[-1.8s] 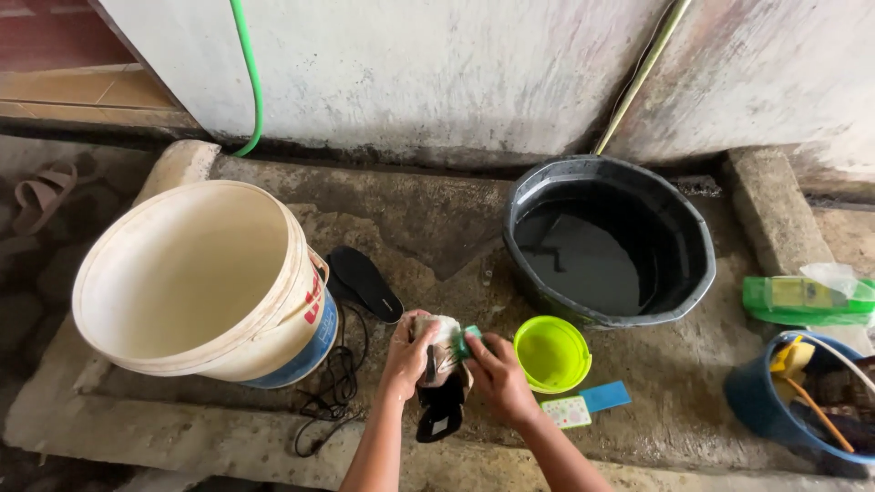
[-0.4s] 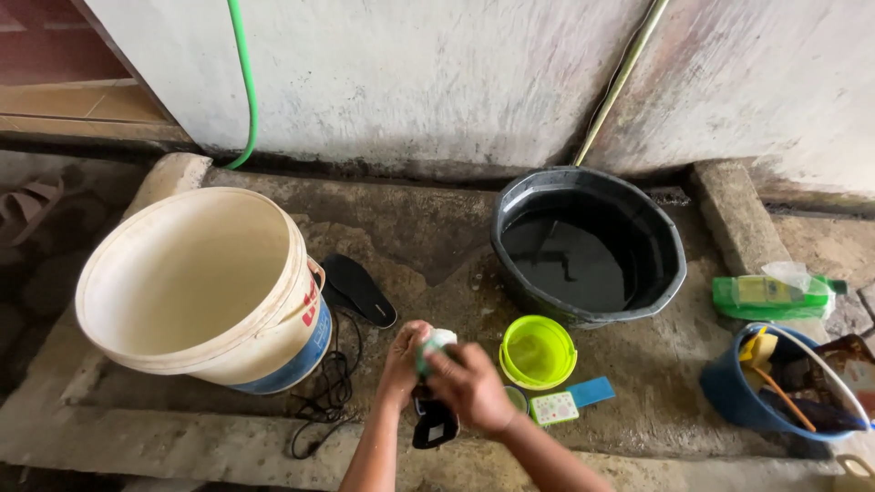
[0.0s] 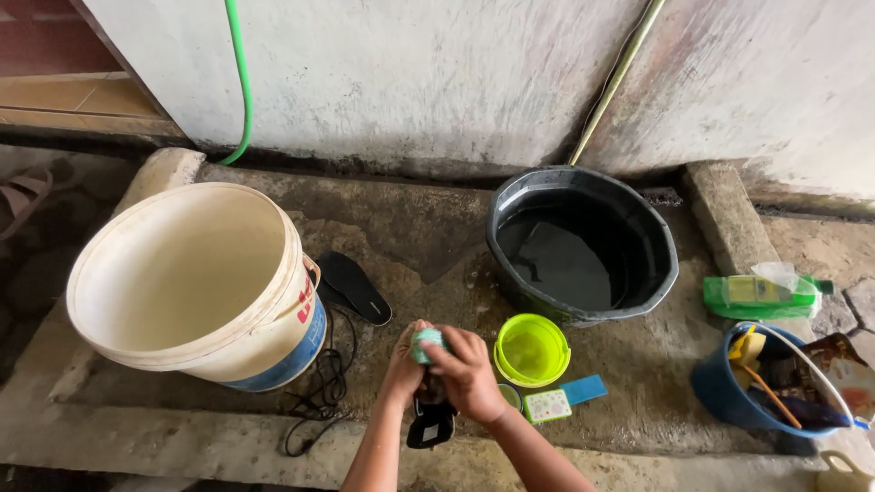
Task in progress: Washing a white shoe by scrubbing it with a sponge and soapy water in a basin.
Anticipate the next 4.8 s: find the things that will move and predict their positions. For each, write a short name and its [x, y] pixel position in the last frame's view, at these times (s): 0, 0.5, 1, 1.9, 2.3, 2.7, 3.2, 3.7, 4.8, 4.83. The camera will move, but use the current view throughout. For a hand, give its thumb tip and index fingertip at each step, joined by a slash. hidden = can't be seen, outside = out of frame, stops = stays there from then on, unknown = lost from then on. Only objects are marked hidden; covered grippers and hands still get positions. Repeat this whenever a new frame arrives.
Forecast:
white and beige sneaker: [431, 388] [424, 385] [423, 384] [455, 373] [451, 371] [445, 370] [450, 361] [452, 367] [439, 341] [437, 341]
green scrubbing sponge: [427, 344] [435, 346] [447, 358] [486, 336] [437, 350] [441, 340] [468, 311] [462, 327] [425, 347] [429, 355]
left hand: [423, 329]/[434, 337] [404, 331]/[416, 345] [405, 336]/[414, 350] [445, 354]/[435, 313] [446, 366]/[444, 340] [450, 373]/[438, 341] [459, 381]/[434, 338] [445, 346]/[434, 327] [415, 333]/[422, 329] [415, 333]/[421, 329]
right hand: [435, 367]/[427, 344] [444, 366]/[440, 339] [453, 375]/[452, 347] [492, 347]/[490, 324] [435, 371]/[436, 342] [435, 354]/[438, 325] [459, 328]/[464, 302] [464, 336]/[471, 308] [430, 365]/[439, 330] [434, 376]/[443, 342]

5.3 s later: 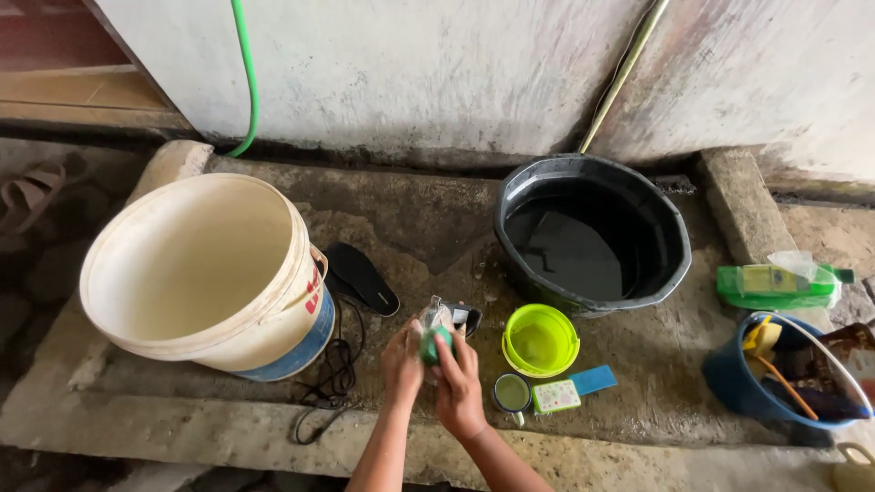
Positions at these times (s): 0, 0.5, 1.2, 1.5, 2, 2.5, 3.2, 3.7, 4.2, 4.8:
white and beige sneaker: [439, 328] [443, 330] [445, 343] [448, 337] [447, 339] [419, 338] [416, 341] [413, 339] [426, 332] [436, 326]
green scrubbing sponge: [435, 344] [437, 348] [465, 364] [443, 343] [436, 348] [424, 360] [449, 369] [429, 358] [439, 349] [449, 351]
left hand: [414, 327]/[417, 319] [421, 339]/[421, 324] [406, 340]/[415, 325] [434, 348]/[429, 333] [431, 348]/[428, 334] [409, 330]/[406, 328] [394, 330]/[395, 328] [387, 322]/[391, 322] [400, 328]/[411, 318] [407, 326]/[413, 319]
right hand: [440, 371]/[438, 344] [441, 374]/[438, 348] [463, 385]/[462, 358] [445, 369]/[441, 343] [440, 371]/[435, 345] [430, 385]/[430, 355] [456, 387]/[459, 359] [432, 375]/[432, 347] [440, 371]/[435, 346] [452, 375]/[455, 348]

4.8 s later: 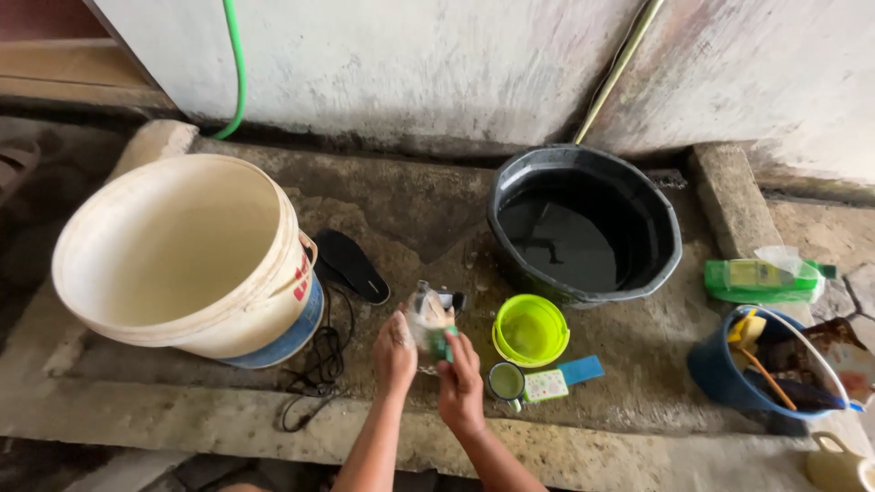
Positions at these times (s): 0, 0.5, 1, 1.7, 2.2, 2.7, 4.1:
white and beige sneaker: [428, 318] [431, 321] [438, 329] [450, 346] [462, 328] [454, 319] [443, 328]
green scrubbing sponge: [442, 343] [440, 341] [450, 340] [436, 299] [458, 322] [466, 341] [467, 315]
left hand: [399, 318]/[405, 311] [403, 316]/[413, 306] [441, 351]/[422, 313] [455, 355]/[444, 314] [452, 350]/[439, 316] [449, 341]/[435, 324] [447, 365]/[422, 317]
right hand: [444, 368]/[447, 341] [443, 365]/[445, 338] [451, 360]/[450, 334] [426, 320]/[425, 297] [447, 342]/[453, 316] [452, 355]/[462, 329] [452, 336]/[460, 310]

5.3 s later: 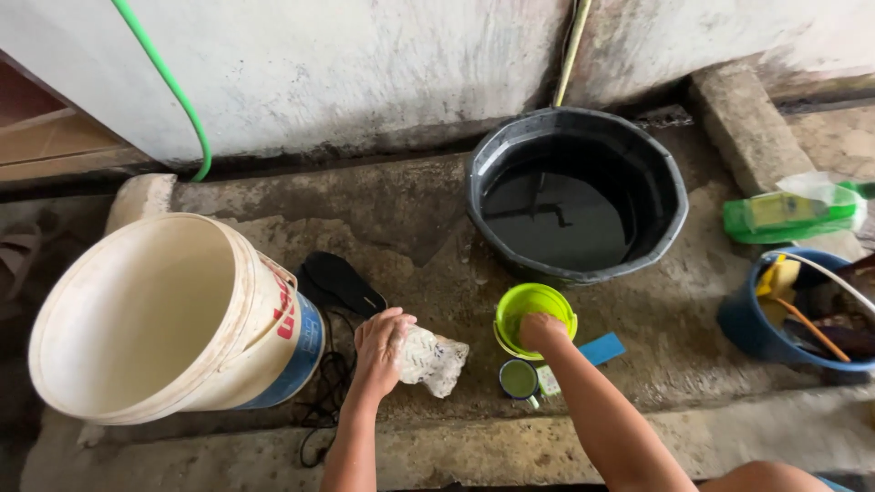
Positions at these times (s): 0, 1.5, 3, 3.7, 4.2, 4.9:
green scrubbing sponge: hidden [431, 354] [427, 315] [437, 373] [440, 339] [447, 331]
left hand: [403, 322]/[416, 323] [392, 325]/[409, 328] [436, 369]/[422, 341] [420, 358]/[421, 321] [426, 377]/[414, 330] [445, 380]/[426, 325]
right hand: [527, 331]/[529, 329] [422, 373]/[430, 343] [421, 333]/[422, 305] [430, 394]/[431, 361] [443, 365]/[439, 335] [460, 352]/[441, 332]

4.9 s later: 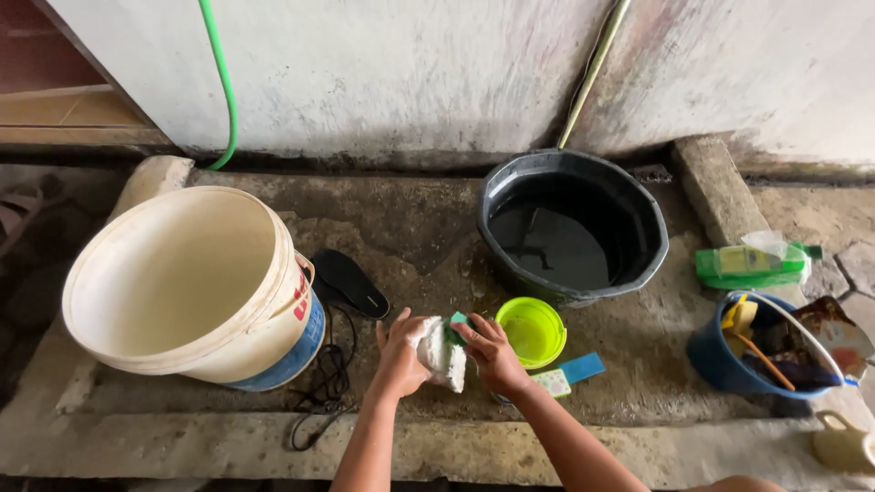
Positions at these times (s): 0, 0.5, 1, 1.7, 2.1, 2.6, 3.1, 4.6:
white and beige sneaker: [439, 353] [434, 351] [440, 350] [435, 344] [428, 359] [410, 355] [412, 359] [418, 354]
green scrubbing sponge: [455, 329] [429, 351] [459, 334] [459, 348] [449, 337] [447, 340] [457, 336] [456, 344]
left hand: [446, 377]/[435, 323] [444, 370]/[437, 324] [448, 369]/[437, 317] [442, 356]/[430, 298] [441, 364]/[417, 309] [429, 361]/[387, 321] [418, 360]/[371, 328] [417, 331]/[381, 321]
right hand: [464, 351]/[451, 329] [436, 370]/[427, 351] [466, 356]/[455, 334] [463, 363]/[461, 335] [455, 357]/[446, 337] [442, 359]/[444, 330] [450, 356]/[444, 333] [462, 361]/[455, 335]

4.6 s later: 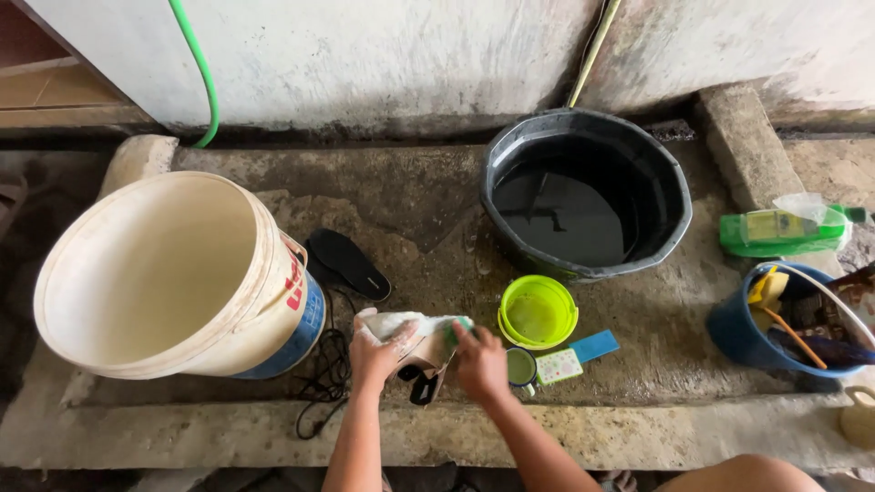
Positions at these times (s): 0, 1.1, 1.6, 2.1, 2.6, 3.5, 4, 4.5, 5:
white and beige sneaker: [418, 346] [415, 334] [404, 331] [410, 337] [402, 335] [413, 335] [406, 330] [406, 335] [413, 325]
green scrubbing sponge: [459, 329] [440, 340] [423, 326] [456, 317] [439, 318] [450, 340] [427, 327] [424, 308] [436, 316]
left hand: [416, 323]/[378, 312] [408, 325]/[401, 308] [397, 325]/[386, 310] [399, 319]/[392, 313] [401, 319]/[390, 313] [401, 317]/[389, 312] [395, 315]/[390, 314] [383, 316]/[391, 313] [393, 311]/[404, 308]
right hand: [466, 347]/[458, 320] [441, 353]/[444, 331] [426, 337]/[430, 327] [450, 329]/[457, 310] [428, 331]/[437, 310] [445, 351]/[449, 334] [423, 333]/[435, 313] [419, 326]/[426, 299] [432, 329]/[440, 306]

